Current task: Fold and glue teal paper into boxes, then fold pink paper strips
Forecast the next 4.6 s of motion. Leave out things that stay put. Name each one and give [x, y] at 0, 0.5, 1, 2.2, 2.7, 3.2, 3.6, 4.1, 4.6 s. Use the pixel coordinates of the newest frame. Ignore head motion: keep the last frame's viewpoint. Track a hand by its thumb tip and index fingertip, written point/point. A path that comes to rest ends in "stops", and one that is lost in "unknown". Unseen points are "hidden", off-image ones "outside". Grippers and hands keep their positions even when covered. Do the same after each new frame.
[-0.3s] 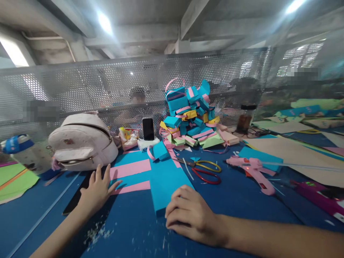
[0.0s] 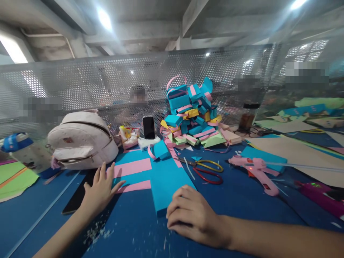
folded teal paper box piece: [168, 188] [169, 193] [167, 200] [161, 201] stops
left hand: [121, 179]/[114, 163] [129, 185]/[120, 169] [135, 187]/[138, 172] [142, 205]/[141, 214] [138, 208]/[143, 223] [140, 211]/[146, 225] stops
right hand: [169, 226]/[170, 225] [169, 227]/[169, 225] [160, 229]/[160, 227] [156, 210]/[146, 210] [157, 218]/[167, 215] [158, 208]/[160, 210] [161, 208]/[168, 204] [161, 195]/[158, 199] [160, 203]/[166, 198]

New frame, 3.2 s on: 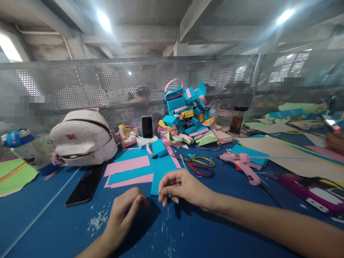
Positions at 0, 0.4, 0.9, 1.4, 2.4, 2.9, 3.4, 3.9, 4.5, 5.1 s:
left hand: [141, 197]/[146, 210] [142, 196]/[146, 210] [142, 196]/[146, 210] [142, 197]/[146, 211] [147, 208]/[150, 217] [155, 238]/[155, 236] [155, 242]/[154, 239] [154, 238]/[154, 238] [152, 232]/[154, 234] [151, 231]/[152, 235]
right hand: [158, 191]/[160, 194] [160, 191]/[166, 189] [160, 181]/[158, 186] [160, 187]/[164, 185] [153, 177]/[151, 180] [108, 188]/[110, 187] [96, 190]/[97, 193] [85, 189]/[99, 192] [76, 191]/[96, 186] [74, 200]/[96, 190]

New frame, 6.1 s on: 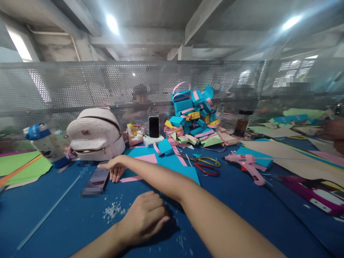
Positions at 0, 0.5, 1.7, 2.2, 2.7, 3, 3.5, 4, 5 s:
folded teal paper box piece: [186, 175] [186, 175] [186, 175] [186, 175] [186, 175] [186, 175] [186, 175] [179, 170] [173, 158]
left hand: [167, 217]/[166, 222] [166, 215]/[167, 220] [104, 188]/[79, 168] [105, 189]/[86, 169] [94, 202]/[101, 179] [97, 202]/[101, 177] [106, 197]/[112, 176] [161, 195]/[160, 164] [160, 170]/[163, 167]
right hand: [102, 175]/[105, 175] [115, 180]/[114, 178] [206, 178]/[196, 175] [207, 176]/[200, 175] [208, 175]/[202, 176] [208, 173]/[203, 176] [206, 171]/[204, 177] [194, 194]/[207, 201] [175, 159]/[169, 142]

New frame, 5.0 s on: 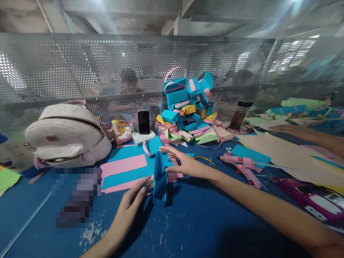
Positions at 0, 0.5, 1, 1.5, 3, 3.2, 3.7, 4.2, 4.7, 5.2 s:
folded teal paper box piece: [161, 178] [166, 203] [159, 192] [156, 213] [153, 200] stops
right hand: [165, 171]/[158, 148] [166, 191]/[163, 187] [162, 186]/[175, 182] [163, 190]/[159, 187] [179, 227]/[179, 240] [179, 225]/[178, 238] stops

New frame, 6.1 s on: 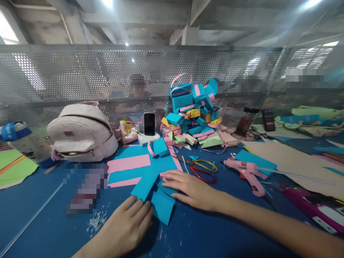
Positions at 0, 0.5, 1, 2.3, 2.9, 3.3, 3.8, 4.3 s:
folded teal paper box piece: [155, 195] [152, 190] [159, 196] [164, 192] stops
left hand: [149, 217]/[153, 212] [141, 210]/[147, 205] [144, 207]/[150, 201] [155, 213]/[165, 202] [168, 219]/[168, 201] [168, 218]/[168, 200] stops
right hand: [172, 196]/[161, 187] [166, 194]/[155, 179] [179, 202]/[167, 184] [177, 207]/[168, 196] [177, 193]/[168, 185] [182, 192]/[176, 189] [180, 192]/[174, 189] [179, 198]/[163, 189]

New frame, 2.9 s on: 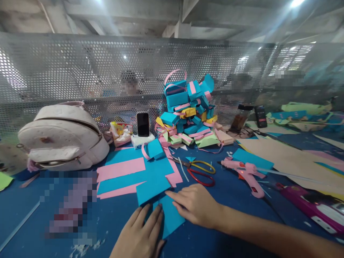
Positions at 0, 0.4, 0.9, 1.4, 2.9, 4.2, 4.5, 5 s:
folded teal paper box piece: [160, 201] [160, 202] [159, 204] [159, 203] [152, 196] [155, 202] stops
left hand: [165, 235]/[165, 212] [166, 234]/[165, 212] [165, 232]/[165, 211] [165, 232]/[165, 211] [160, 234]/[163, 223] [159, 236]/[163, 220] [158, 236]/[163, 219] [154, 237]/[164, 217]
right hand: [174, 202]/[165, 193] [179, 199]/[174, 196] [178, 199]/[171, 197] [176, 207]/[160, 197] [156, 211]/[151, 208] [167, 212]/[158, 205] [170, 217]/[156, 203] [172, 220]/[157, 204]

